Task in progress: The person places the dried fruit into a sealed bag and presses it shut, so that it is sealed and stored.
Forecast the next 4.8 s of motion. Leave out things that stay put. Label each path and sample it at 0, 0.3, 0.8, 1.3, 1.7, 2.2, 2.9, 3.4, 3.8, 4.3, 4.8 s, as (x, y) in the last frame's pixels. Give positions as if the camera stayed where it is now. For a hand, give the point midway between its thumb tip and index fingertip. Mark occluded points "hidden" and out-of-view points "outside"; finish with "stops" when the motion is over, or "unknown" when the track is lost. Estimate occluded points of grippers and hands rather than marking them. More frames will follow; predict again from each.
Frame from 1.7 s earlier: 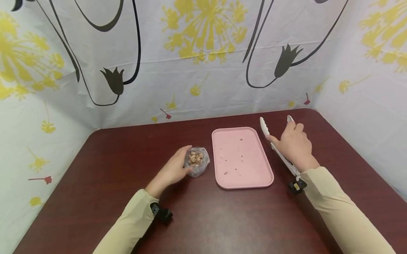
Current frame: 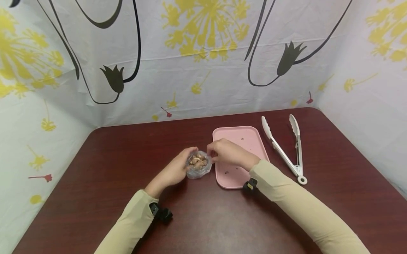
clear zip bag of dried fruit: (199, 164) (199, 165) (201, 159) (204, 156) (206, 152) (207, 143) (208, 137) (207, 136) (206, 135) (209, 134) (212, 134)
left hand: (197, 157) (197, 158) (197, 153) (200, 151) (200, 148) (197, 143) (203, 146) (202, 142) (202, 144) (201, 145) (200, 147)
right hand: (214, 160) (214, 161) (216, 151) (222, 144) (224, 138) (226, 133) (230, 128) (229, 129) (229, 128) (232, 125) (237, 121)

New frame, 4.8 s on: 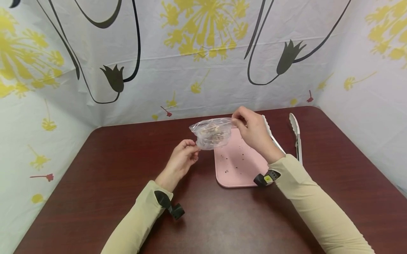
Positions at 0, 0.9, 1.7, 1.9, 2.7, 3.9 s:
clear zip bag of dried fruit: (212, 133) (218, 131) (222, 129) (224, 126) (218, 126) (220, 126)
left hand: (200, 146) (199, 149) (201, 152) (202, 152) (203, 149) (204, 153)
right hand: (237, 120) (247, 113) (255, 106) (256, 103) (248, 102) (249, 101)

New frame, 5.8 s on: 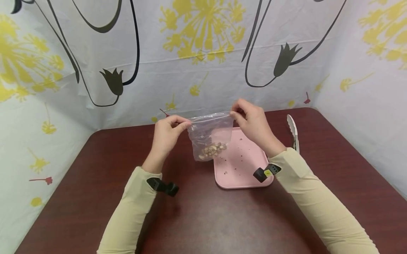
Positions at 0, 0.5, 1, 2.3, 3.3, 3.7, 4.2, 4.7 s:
clear zip bag of dried fruit: (211, 136) (202, 128) (204, 119) (202, 124) (209, 133) stops
left hand: (194, 123) (185, 114) (183, 106) (179, 110) (194, 117) stops
right hand: (235, 114) (232, 119) (225, 132) (230, 144) (234, 145) (234, 124) (232, 117) (231, 115)

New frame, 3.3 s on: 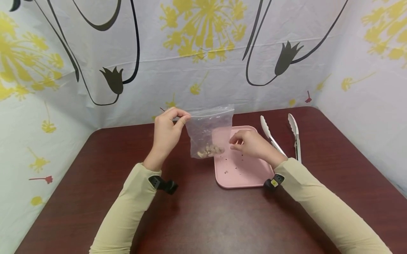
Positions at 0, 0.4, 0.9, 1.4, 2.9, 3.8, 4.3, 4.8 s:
clear zip bag of dried fruit: (210, 132) (209, 134) (210, 135) (210, 135) (211, 141) (216, 143) (219, 142) (219, 141)
left hand: (194, 116) (194, 117) (194, 118) (192, 118) (200, 125) (208, 125) (213, 125) (215, 122)
right hand: (235, 145) (234, 123) (233, 116) (232, 114) (226, 123) (220, 125) (217, 126) (217, 123)

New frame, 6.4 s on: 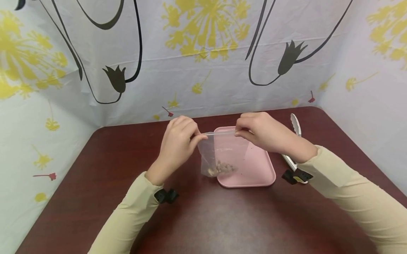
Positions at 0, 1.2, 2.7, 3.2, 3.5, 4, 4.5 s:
clear zip bag of dried fruit: (222, 153) (230, 138) (229, 128) (216, 133) (204, 140) (193, 147) (193, 152)
left hand: (205, 138) (213, 148) (211, 152) (203, 162) (193, 171) (181, 176) (177, 175)
right hand: (240, 136) (249, 119) (251, 107) (233, 110) (219, 116) (207, 124) (208, 129)

